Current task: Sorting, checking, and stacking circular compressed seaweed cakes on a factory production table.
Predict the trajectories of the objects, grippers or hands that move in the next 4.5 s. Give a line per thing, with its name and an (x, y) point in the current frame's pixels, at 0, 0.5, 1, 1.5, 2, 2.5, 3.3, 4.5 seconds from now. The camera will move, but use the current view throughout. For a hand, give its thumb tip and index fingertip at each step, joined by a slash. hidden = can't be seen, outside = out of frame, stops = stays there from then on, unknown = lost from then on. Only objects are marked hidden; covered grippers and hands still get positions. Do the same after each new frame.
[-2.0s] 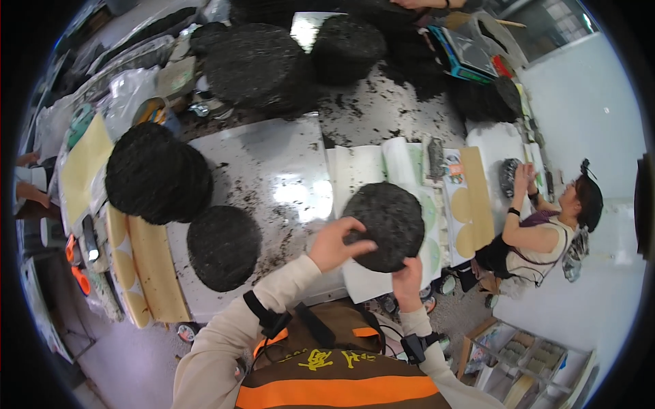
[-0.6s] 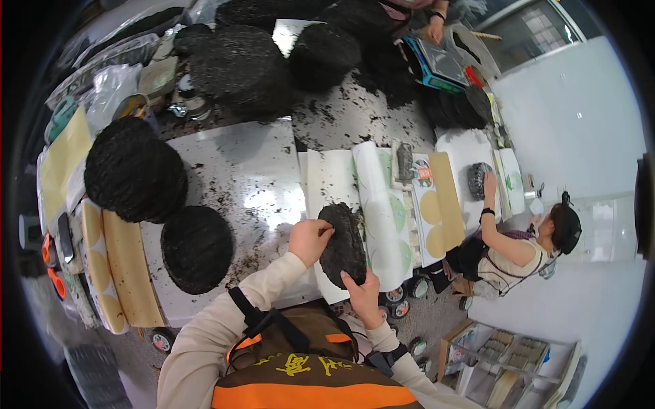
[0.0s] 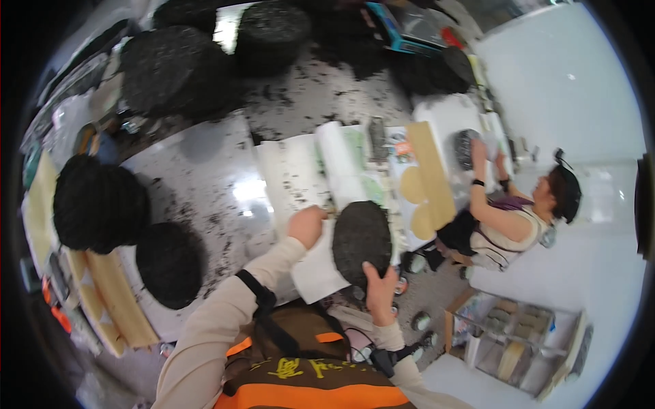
round seaweed cake: (361, 242) (237, 246) (232, 253) (249, 250) (227, 229) (198, 256) (175, 259) (176, 260)
round seaweed cake: hidden hidden hidden (188, 259) (187, 252) (200, 279) (221, 316) (226, 316)
left hand: (323, 223)/(328, 216) (262, 285)/(240, 271) (226, 289)/(208, 276) (185, 278)/(174, 267) (172, 275)/(167, 258) (166, 278)/(172, 259) (199, 295)/(195, 279) (208, 293)/(202, 278)
right hand: (370, 265)/(379, 255) (255, 268)/(252, 254) (266, 264)/(257, 252) (282, 262)/(274, 244) (265, 278)/(248, 257) (240, 296)/(213, 284) (207, 242)/(209, 239) (294, 220)/(289, 212)

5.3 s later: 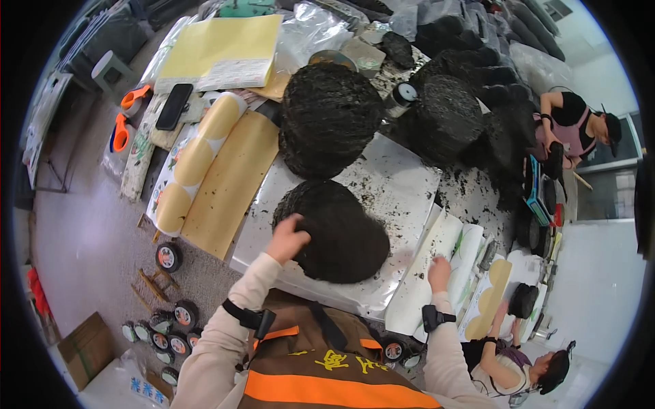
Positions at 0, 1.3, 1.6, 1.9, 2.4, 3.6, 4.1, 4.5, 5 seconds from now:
short stack of seaweed cakes: (312, 212) (350, 217) (391, 222) (424, 227) (419, 228) (389, 233) (408, 237) (418, 234) (467, 218)
white backing paper sheet: (423, 271) (423, 271) (423, 271) (423, 271) (423, 271) (424, 253) (445, 260) (445, 255) (420, 261)
left hand: (311, 240)/(311, 226) (321, 221)/(312, 208) (368, 229)/(353, 210) (405, 234)/(387, 213) (401, 234)/(380, 210) (360, 238)/(345, 216) (380, 238)/(366, 216) (390, 233)/(376, 210) (440, 215)/(431, 200)
right hand: (429, 257)/(433, 254) (331, 261)/(333, 255) (360, 264)/(363, 257) (410, 268)/(413, 264) (396, 280)/(418, 266) (410, 269)/(419, 261) (449, 278)/(448, 281) (446, 278)/(444, 280) (460, 237)/(470, 227)

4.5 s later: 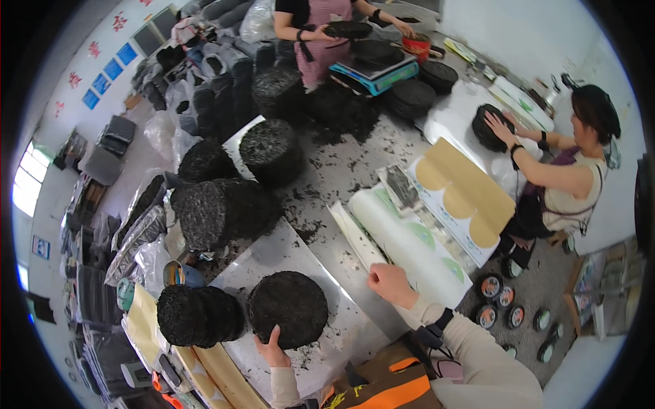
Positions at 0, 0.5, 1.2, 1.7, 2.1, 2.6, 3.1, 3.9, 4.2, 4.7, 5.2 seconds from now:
short stack of seaweed cakes: (288, 309) (297, 252) (329, 131) (329, 131) (329, 131) (329, 131) (329, 131) (329, 131) (329, 131) hidden hidden
tall stack of seaweed cakes: (199, 316) (199, 316) (199, 316) (203, 323) (210, 328) (266, 260) (348, 105) (332, 100) stops
medium stack of seaweed cakes: (271, 151) (271, 151) (271, 151) (271, 151) (271, 151) (271, 151) (271, 151) (271, 151) (264, 150) (292, 169) (294, 279)
white backing paper sheet: (368, 251) (358, 267) stops
left hand: (279, 327)/(264, 321) (285, 277)/(279, 269) (208, 288)/(192, 284) (221, 342)/(187, 331) (228, 347)/(192, 334) (292, 301)/(243, 261) (347, 127)/(343, 95) (289, 173)/(271, 147) (273, 175)/(257, 148) (296, 192)/(282, 160) (315, 310)/(296, 289)
right hand: (374, 278)/(378, 278) (325, 256)/(333, 227) (377, 145)/(384, 149) (250, 293)/(256, 288) (231, 303)/(245, 316) (331, 241)/(320, 237) (395, 133)/(382, 127) (364, 134)/(367, 131) (319, 164)/(318, 170) (340, 168)/(324, 170) (331, 255)/(318, 262)

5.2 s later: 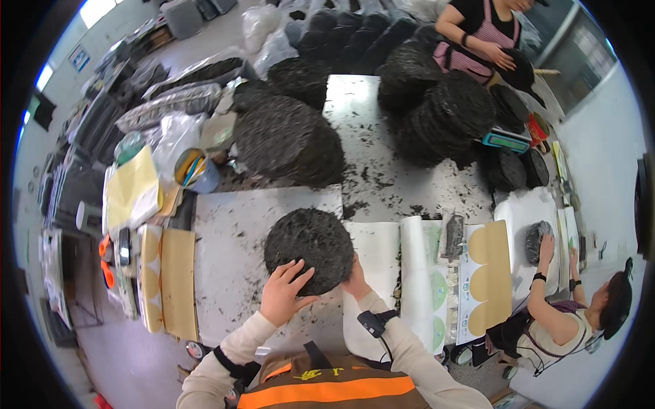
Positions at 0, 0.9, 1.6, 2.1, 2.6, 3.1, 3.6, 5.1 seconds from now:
handful of seaweed cakes: hidden (274, 322) (283, 325) (292, 326) (290, 328) (283, 331) (272, 329) (302, 333)
thin round seaweed cake: hidden hidden hidden hidden hidden (245, 327) (214, 307) hidden
left hand: (318, 299)/(314, 270) (278, 358)/(266, 344) (290, 356)/(281, 336) (253, 321)/(240, 308) (222, 309)/(217, 301) (244, 337)/(242, 329) (267, 356)/(262, 342) (243, 287)/(244, 284)
right hand: (354, 251)/(337, 248) (284, 331)/(297, 317) (305, 334)/(304, 324) (312, 336)/(313, 325) (308, 337)/(310, 325) (296, 343)/(300, 329) (287, 348)/(294, 331) (330, 342)/(322, 333)

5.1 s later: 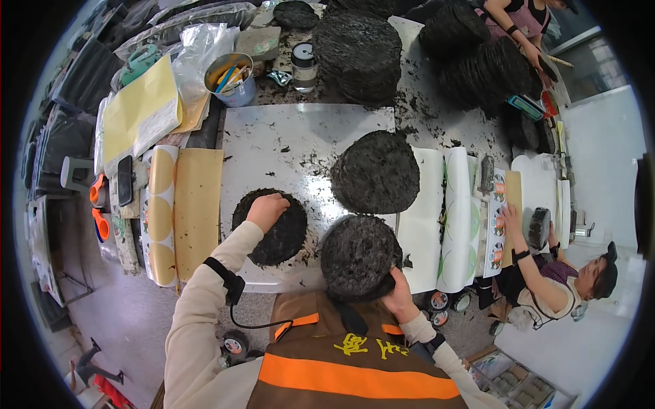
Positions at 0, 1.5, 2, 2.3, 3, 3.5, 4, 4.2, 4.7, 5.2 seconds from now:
handful of seaweed cakes: (360, 258) (431, 248) (433, 246) (433, 247) (437, 253) (440, 208) (441, 191) (462, 199) (485, 217) (494, 215)
small bunch of seaweed cakes: hidden hidden hidden hidden (449, 179) (417, 203) hidden hidden hidden hidden
white backing paper sheet: (422, 225) (422, 225) (422, 225) (422, 225) (422, 225) (422, 225) (422, 225) (422, 225) (422, 225) (394, 222)
left hand: (286, 208)/(288, 205) (393, 193)/(394, 191) (387, 197)/(388, 194) (349, 167)/(330, 148) (446, 184)/(436, 158) (403, 204)/(381, 174) (423, 224)/(428, 221) (455, 235)/(458, 229) (472, 227)/(474, 223) (388, 229)/(376, 224)
right hand: (393, 265)/(382, 257) (452, 260)/(446, 250) (450, 260)/(444, 251) (449, 259)/(443, 252) (454, 267)/(449, 259) (461, 236)/(449, 216) (439, 223)/(442, 208) (466, 230)/(471, 219) (494, 233)/(497, 225) (504, 244)/(506, 234)

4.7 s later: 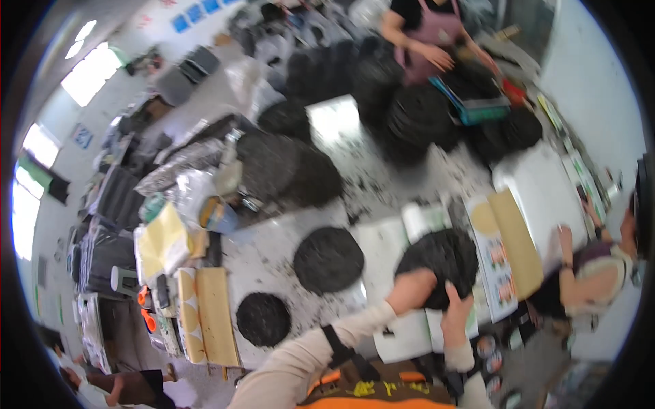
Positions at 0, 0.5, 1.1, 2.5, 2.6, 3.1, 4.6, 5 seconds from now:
handful of seaweed cakes: (438, 267) (450, 260) (446, 265) (314, 306) (319, 305) (295, 319) (312, 333) (300, 333)
thin round seaweed cake: hidden hidden hidden (298, 305) (290, 308) (242, 323) hidden hidden
thin round seaweed cake: hidden hidden hidden hidden hidden hidden (276, 327) (248, 323)
white backing paper sheet: (391, 276) (379, 294) (387, 286) (401, 282) stops
left hand: (427, 283)/(428, 278) (368, 303)/(358, 301) (371, 289)/(369, 286) (289, 332)/(286, 323) (273, 327)/(275, 322) (300, 352)/(286, 336) (278, 349)/(277, 343) (301, 358)/(292, 347)
right hand: (450, 281)/(459, 268) (472, 285)/(477, 272) (448, 292)/(465, 276) (336, 324)/(342, 302) (332, 325)/(338, 303) (310, 340)/(319, 323) (322, 349)/(327, 332) (318, 352)/(324, 333)

